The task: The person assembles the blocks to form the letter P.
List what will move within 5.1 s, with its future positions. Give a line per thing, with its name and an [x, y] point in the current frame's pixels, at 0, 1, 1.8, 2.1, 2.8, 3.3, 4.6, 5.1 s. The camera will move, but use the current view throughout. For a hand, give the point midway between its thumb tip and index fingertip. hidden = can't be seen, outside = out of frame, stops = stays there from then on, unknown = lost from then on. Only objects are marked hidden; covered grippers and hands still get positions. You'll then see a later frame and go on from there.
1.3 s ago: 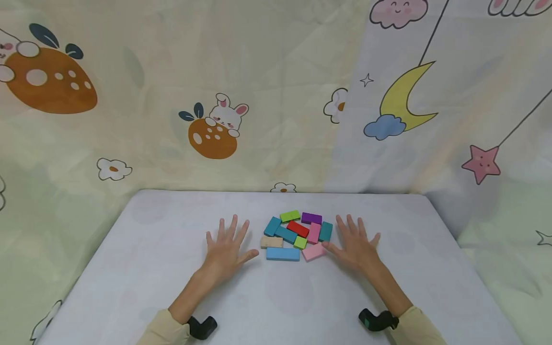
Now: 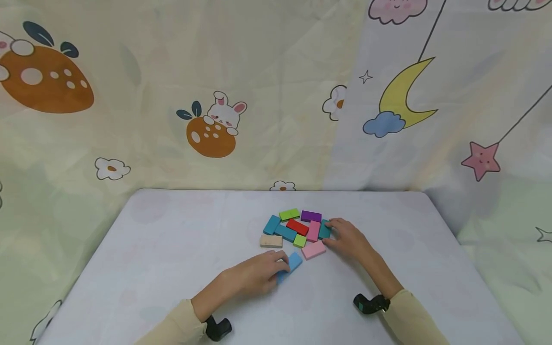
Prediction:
long light blue block: [289, 266] [291, 274] [210, 271] [183, 278] [181, 278] stops
teal block: [325, 229] [325, 230] [324, 230] [325, 230] [238, 228] [189, 248] stops
left hand: [287, 277] [294, 285] [212, 281] [183, 287] [182, 287] [181, 287] [181, 280] [188, 270]
right hand: [327, 234] [328, 235] [327, 236] [328, 236] [241, 231] [189, 251] [193, 249] [203, 250]

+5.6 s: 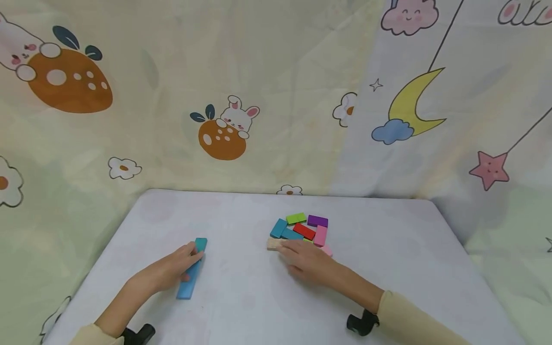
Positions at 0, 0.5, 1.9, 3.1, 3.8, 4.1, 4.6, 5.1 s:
light pink block: [327, 252] [316, 255] [256, 248] [203, 229] stops
left hand: [197, 267] [198, 268] [194, 267] [194, 266] [195, 262] [197, 257] stops
right hand: [282, 262] [315, 266] [253, 254] [202, 234] [208, 229] [208, 229] [210, 227] [246, 234]

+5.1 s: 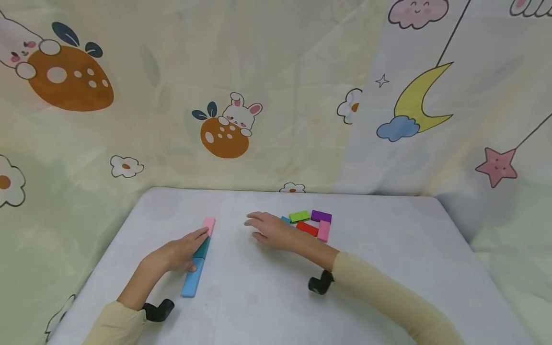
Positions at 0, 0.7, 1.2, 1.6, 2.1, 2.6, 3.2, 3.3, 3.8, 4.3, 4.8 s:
purple block: [321, 217] [321, 217] [319, 215] [325, 214] [271, 200] [211, 207] stops
right hand: [250, 233] [318, 242] [323, 220] [327, 218] [272, 202] [210, 210] [210, 213] [210, 213] [229, 216] [332, 272] [328, 241]

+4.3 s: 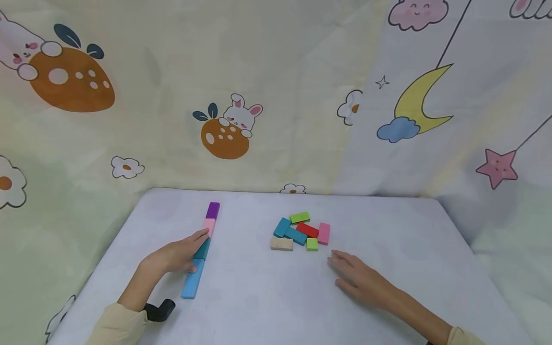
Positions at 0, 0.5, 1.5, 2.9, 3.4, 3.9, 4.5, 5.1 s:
bright pink block: [324, 233] [324, 233] [241, 201] [216, 194] stops
natural wood block: [282, 244] [282, 244] [282, 244] [282, 244] [282, 244] [279, 242] [269, 249] [230, 196]
right hand: [332, 273] [328, 242] [245, 206] [225, 210] [292, 251] [287, 257] [270, 252] [234, 202]

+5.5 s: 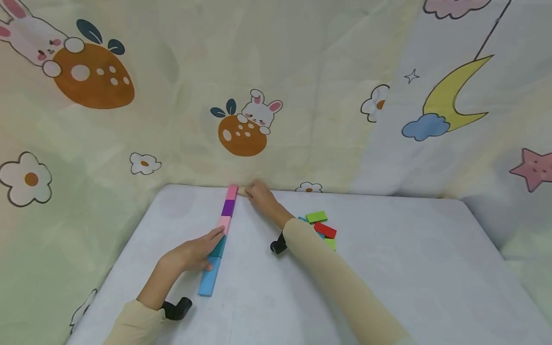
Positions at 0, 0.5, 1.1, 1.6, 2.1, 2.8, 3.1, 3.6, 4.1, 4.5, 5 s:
teal-blue block: hidden hidden [299, 230] [286, 230] [265, 206] [261, 199] stops
lime green rectangular block: [317, 217] [317, 217] [317, 217] [317, 217] [317, 217] [317, 217] [317, 217] [317, 217] [319, 221] [298, 215] [282, 229]
right hand: [248, 196] [271, 210] [299, 234] [288, 231] [267, 206] [261, 206] [262, 203] [310, 216] [318, 225] [294, 218] [277, 230]

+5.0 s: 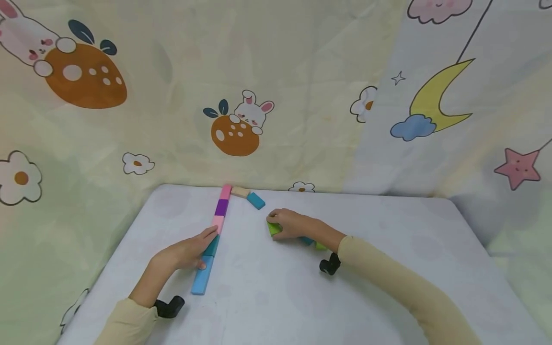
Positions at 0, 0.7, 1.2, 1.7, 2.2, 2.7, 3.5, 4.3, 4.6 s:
lime green rectangular block: [274, 227] [265, 216] stops
teal-blue block: [307, 241] hidden hidden [305, 234] [298, 239] [265, 239] [263, 236] stops
right hand: [270, 229] [262, 221] [276, 225] [309, 238] [302, 245] [265, 247] [267, 239] [267, 237] [283, 239]

